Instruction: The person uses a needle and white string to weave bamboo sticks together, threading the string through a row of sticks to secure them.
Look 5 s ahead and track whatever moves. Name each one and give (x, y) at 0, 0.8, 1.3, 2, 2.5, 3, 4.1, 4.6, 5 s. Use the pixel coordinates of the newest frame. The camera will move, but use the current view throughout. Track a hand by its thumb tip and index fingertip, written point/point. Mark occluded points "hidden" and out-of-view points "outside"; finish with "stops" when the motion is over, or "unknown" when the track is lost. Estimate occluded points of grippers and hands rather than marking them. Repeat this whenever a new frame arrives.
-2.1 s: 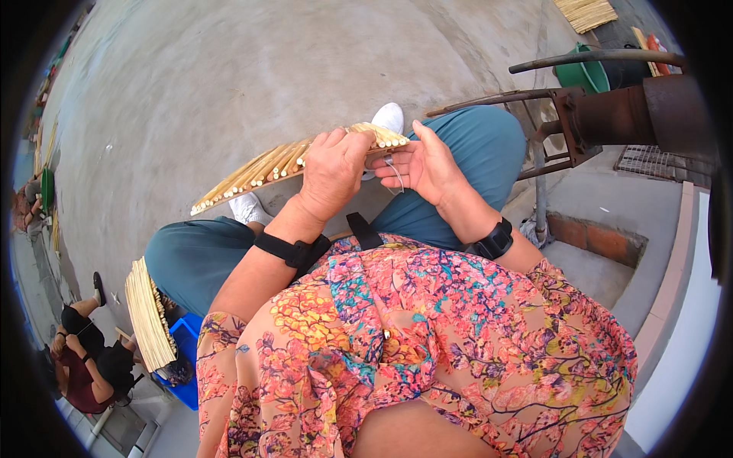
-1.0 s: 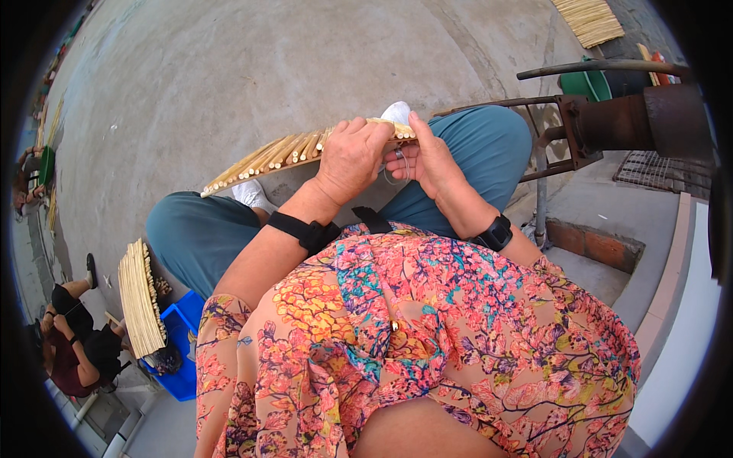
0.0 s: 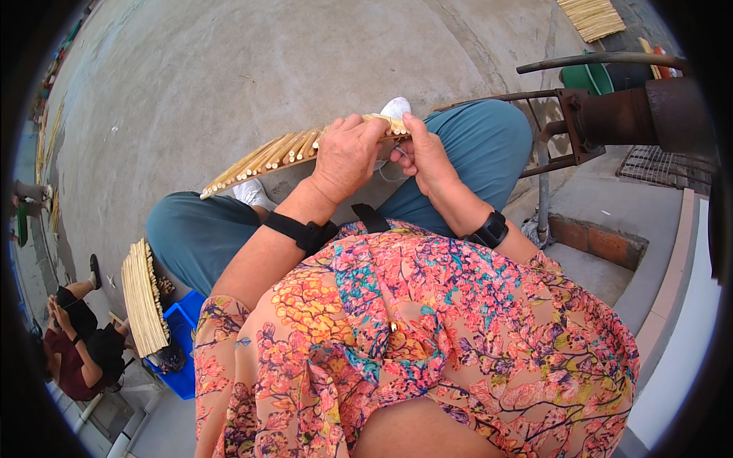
bamboo stick mat: (302, 147) (304, 147) (267, 129) (235, 155) (223, 168) (252, 121) (273, 158) stops
needle with white string: (400, 153) (398, 145) (371, 97) (242, 149) (224, 193) (249, 161) (250, 146) (344, 92) (355, 93)
left hand: (379, 144)/(387, 131) (382, 146)/(389, 135) (324, 120)/(330, 105) (220, 158)/(221, 157) (220, 194)/(213, 185) (238, 163)/(253, 158) (225, 193)/(243, 187) (221, 188)/(240, 183) (218, 188)/(237, 181)
right hand: (407, 114)/(394, 140) (413, 119)/(395, 135) (381, 84)/(372, 93) (243, 145)/(246, 145) (229, 194)/(236, 190) (254, 165)/(257, 161) (240, 59)/(240, 74) outside outside

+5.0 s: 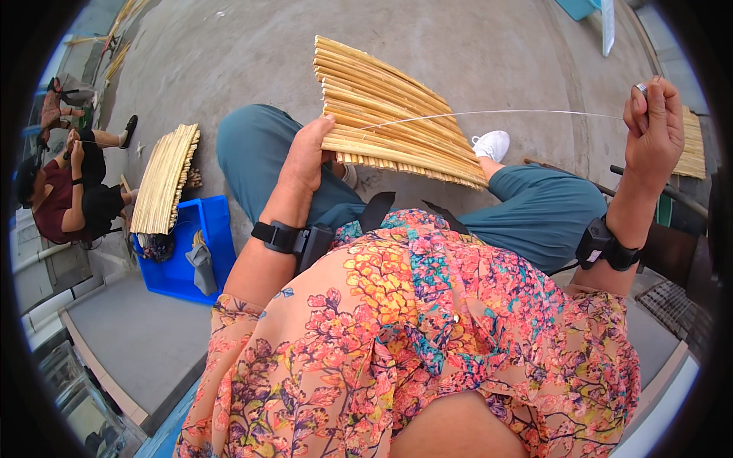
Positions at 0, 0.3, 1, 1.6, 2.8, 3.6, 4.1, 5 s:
bamboo stick mat: (389, 118) (395, 100) (391, 64) (398, 68) (399, 73) (406, 76) (423, 77) (499, 100)
needle with white string: (510, 111) (499, 106) (383, 111) (361, 110) (363, 111) (368, 111) (403, 111) (515, 170)
left hand: (327, 114)/(345, 119) (332, 98)/(348, 106) (328, 76)/(342, 85) (336, 88)/(347, 90) (338, 96)/(353, 92) (345, 102)/(357, 98) (393, 130)/(388, 94) (482, 164)/(489, 119)
right hand: (655, 89)/(646, 81) (603, 61)/(600, 55) (388, 108)/(387, 111) (363, 107)/(362, 107) (368, 110)/(366, 116) (378, 113)/(373, 117) (412, 114)/(408, 117) (517, 175)/(510, 171)

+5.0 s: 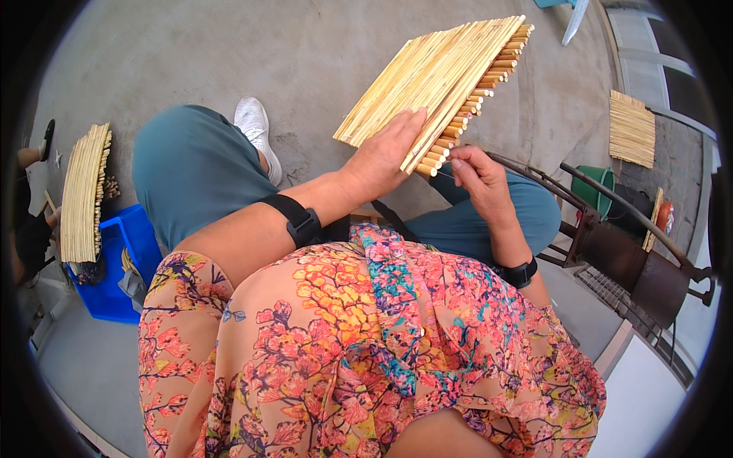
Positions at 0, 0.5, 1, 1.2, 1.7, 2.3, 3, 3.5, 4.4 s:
bamboo stick mat: (435, 89) (443, 102) (447, 104) (446, 105) (444, 108) (445, 112) (445, 116) (454, 100) (433, 57)
needle with white string: (450, 160) hidden hidden hidden hidden hidden hidden hidden (394, 87)
left hand: (415, 155)/(424, 108) (423, 166)/(439, 123) (427, 167)/(442, 123) (428, 168)/(444, 122) (421, 169)/(442, 128) unknown
right hand: (453, 164)/(445, 161) (463, 174)/(461, 175) (463, 174)/(461, 176) (462, 178)/(461, 181) (462, 179)/(461, 184) (465, 172)/(456, 167) (468, 179)/(460, 174) (465, 157)/(462, 152) (393, 79)/(397, 86)

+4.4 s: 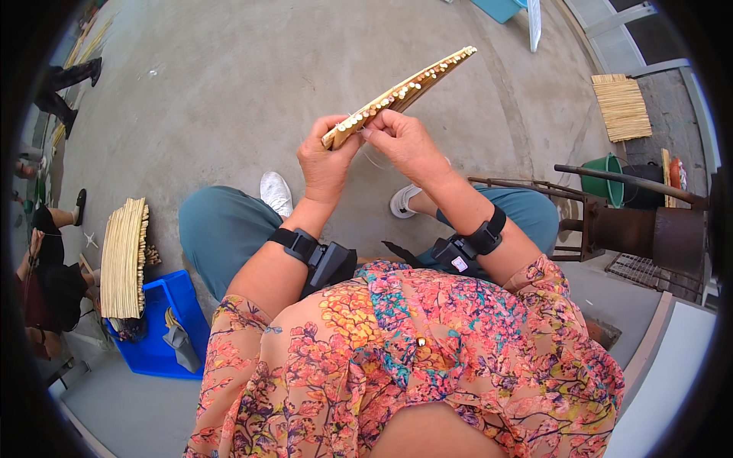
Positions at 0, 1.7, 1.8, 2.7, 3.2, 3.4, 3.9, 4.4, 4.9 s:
bamboo stick mat: (397, 98) (363, 104) (363, 104) (358, 105) (360, 106) (361, 104) (384, 117) (423, 141) (425, 150)
needle with white string: (366, 137) (317, 134) (316, 135) (318, 132) (316, 136) (318, 134) (361, 163) (419, 205) (436, 221)
left hand: (358, 132)/(346, 119) (312, 128)/(299, 119) (312, 128)/(299, 119) (311, 128)/(300, 123) (311, 129)/(300, 126) (312, 129)/(301, 127) (349, 158)/(337, 154) (402, 193)/(398, 172) (417, 204)/(423, 182)
right hand: (364, 131)/(370, 135) (318, 136)/(321, 143) (318, 137)/(320, 143) (322, 134)/(323, 135) (320, 138)/(322, 139) (322, 135)/(322, 138) (364, 164)/(363, 169) (428, 197)/(420, 196) (450, 209)/(445, 207)

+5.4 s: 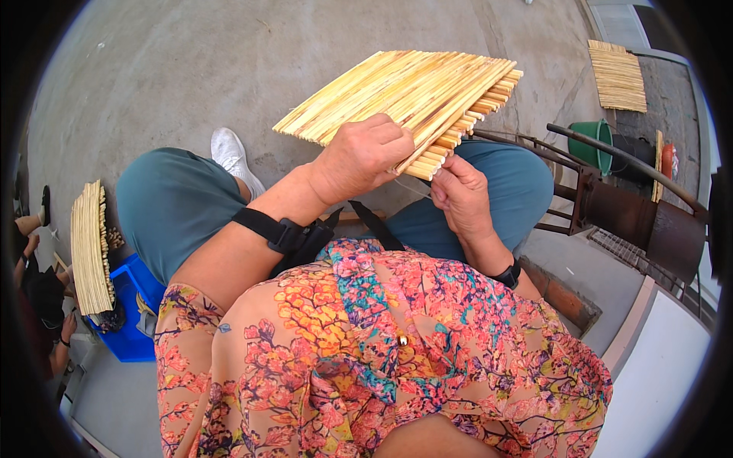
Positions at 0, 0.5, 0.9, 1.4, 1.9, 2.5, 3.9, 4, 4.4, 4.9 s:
bamboo stick mat: (408, 98) (406, 101) (407, 100) (409, 99) (410, 98) (407, 92) (332, 46) (333, 42) (328, 37) (326, 39)
needle with white string: (415, 187) (425, 190) (424, 192) (426, 193) (426, 192) (414, 171) (333, 86) (315, 81) (289, 67) (280, 71)
left hand: (398, 161)/(410, 138) (400, 161)/(411, 139) (400, 164)/(412, 139) (401, 164)/(413, 140) (401, 162)/(413, 139) (401, 146)/(408, 122) (289, 63)/(276, 62) (292, 63)/(278, 62) (277, 61)/(264, 57) unknown
right hand: (435, 167)/(431, 167) (439, 169)/(434, 172) (438, 167)/(434, 170) (436, 164)/(432, 162) (436, 158)/(430, 157) (429, 144)/(421, 142) (350, 70)/(342, 73) (326, 73)/(320, 79) (296, 75)/(294, 81) (288, 78)/(285, 85)

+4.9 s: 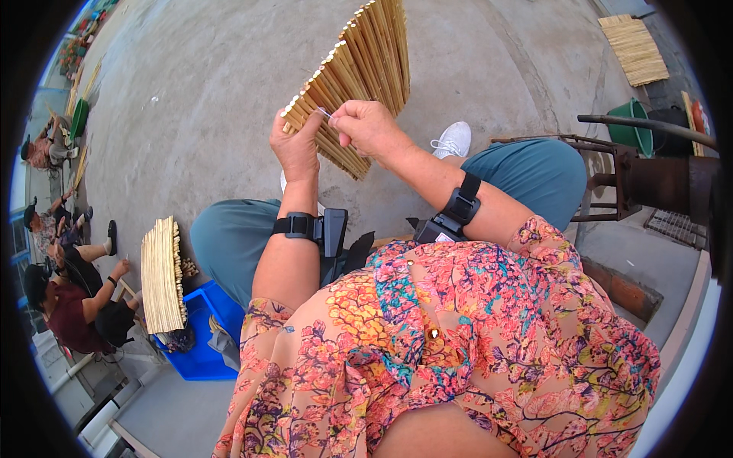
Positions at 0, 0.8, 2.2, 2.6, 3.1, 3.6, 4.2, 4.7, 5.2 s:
bamboo stick mat: (358, 81) (357, 84) (431, 94) (428, 114) stops
needle with white string: (325, 114) hidden (445, 177) (464, 195) (464, 195) hidden hidden hidden hidden

